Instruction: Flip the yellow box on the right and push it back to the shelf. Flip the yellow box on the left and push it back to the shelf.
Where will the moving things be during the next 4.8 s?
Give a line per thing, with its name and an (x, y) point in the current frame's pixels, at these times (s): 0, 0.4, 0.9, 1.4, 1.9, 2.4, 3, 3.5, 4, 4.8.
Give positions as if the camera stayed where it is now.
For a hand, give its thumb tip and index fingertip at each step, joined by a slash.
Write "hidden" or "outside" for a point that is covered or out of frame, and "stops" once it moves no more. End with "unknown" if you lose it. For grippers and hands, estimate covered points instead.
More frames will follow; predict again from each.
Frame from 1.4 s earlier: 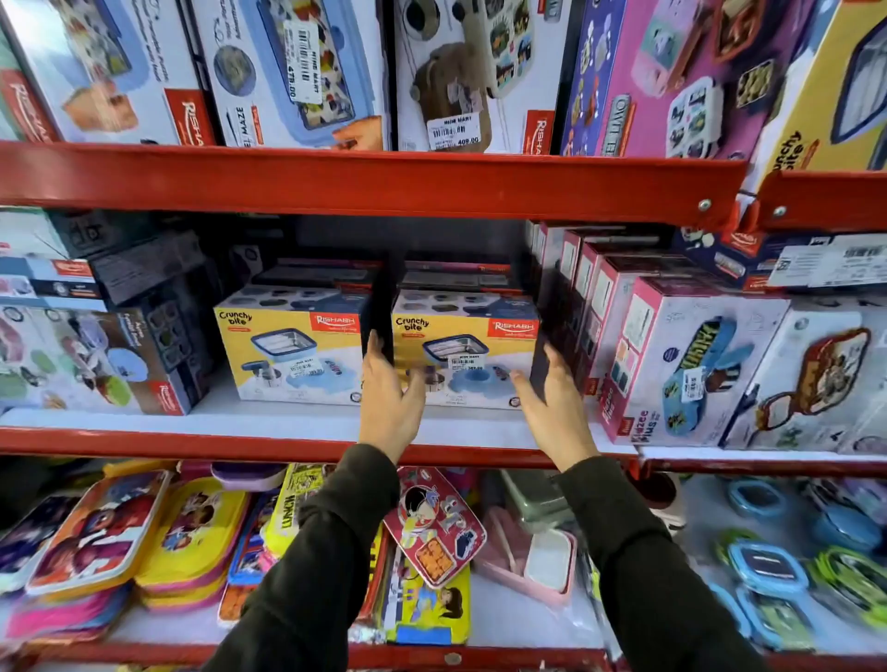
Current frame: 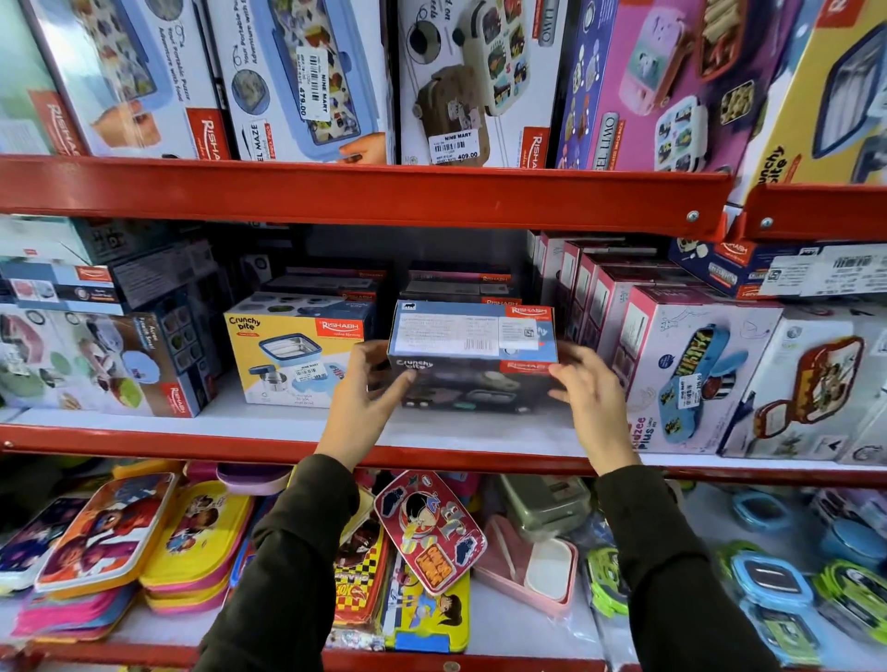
yellow and black Crunchy Bite box: (298, 353) (298, 353) (298, 353) (298, 353) (299, 350) (279, 341) (276, 340) (298, 352) (295, 351) (262, 378)
left hand: (410, 375)/(394, 353) (403, 359)/(393, 338) (412, 363)/(397, 333) (322, 348)/(311, 325) (250, 356)/(247, 353) (206, 344)/(203, 317) (213, 360)/(196, 332) (225, 342)/(229, 330) (206, 325)/(222, 316) (139, 363)/(179, 346)
right hand: (547, 367)/(548, 347) (520, 382)/(539, 355) (521, 374)/(543, 344) (419, 371)/(425, 347) (325, 398)/(360, 368) (310, 395)/(349, 343) (341, 332)/(348, 329) (350, 361)/(369, 343) (347, 368)/(368, 338) (347, 396)/(351, 367)

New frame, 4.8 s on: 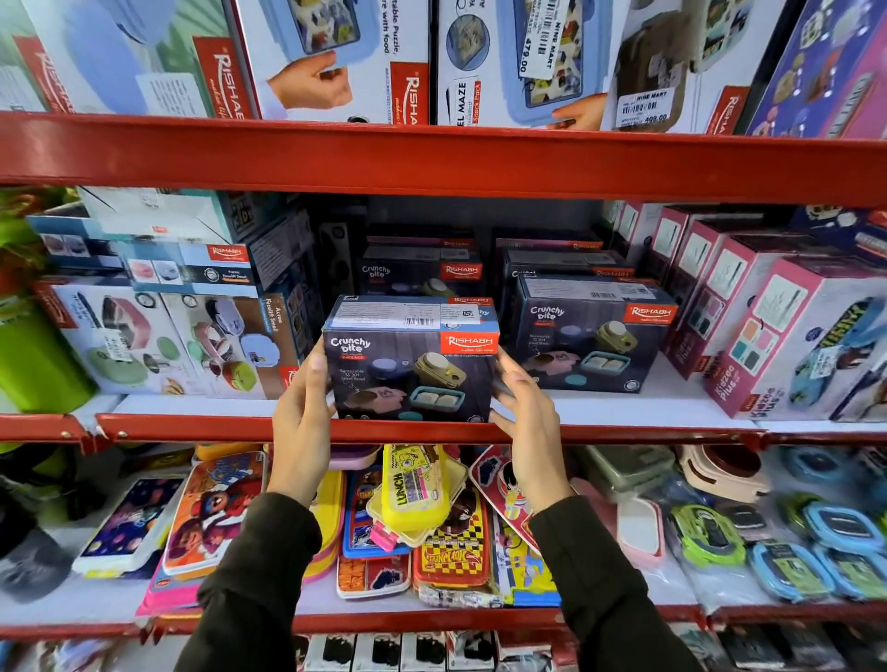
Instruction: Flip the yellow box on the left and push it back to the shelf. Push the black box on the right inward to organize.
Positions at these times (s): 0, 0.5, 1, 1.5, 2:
yellow and black Crunchy Bite box: (590, 337) (590, 337) (590, 337) (603, 357) (614, 369)
left hand: (316, 354)/(335, 331) (421, 383)/(387, 343) (551, 314)/(514, 294) (560, 338)/(526, 326) (576, 358)/(540, 333)
right hand: (516, 379)/(497, 348) (581, 373)/(574, 342) (699, 325)/(690, 313) (731, 355)/(684, 341) (740, 367)/(705, 346)

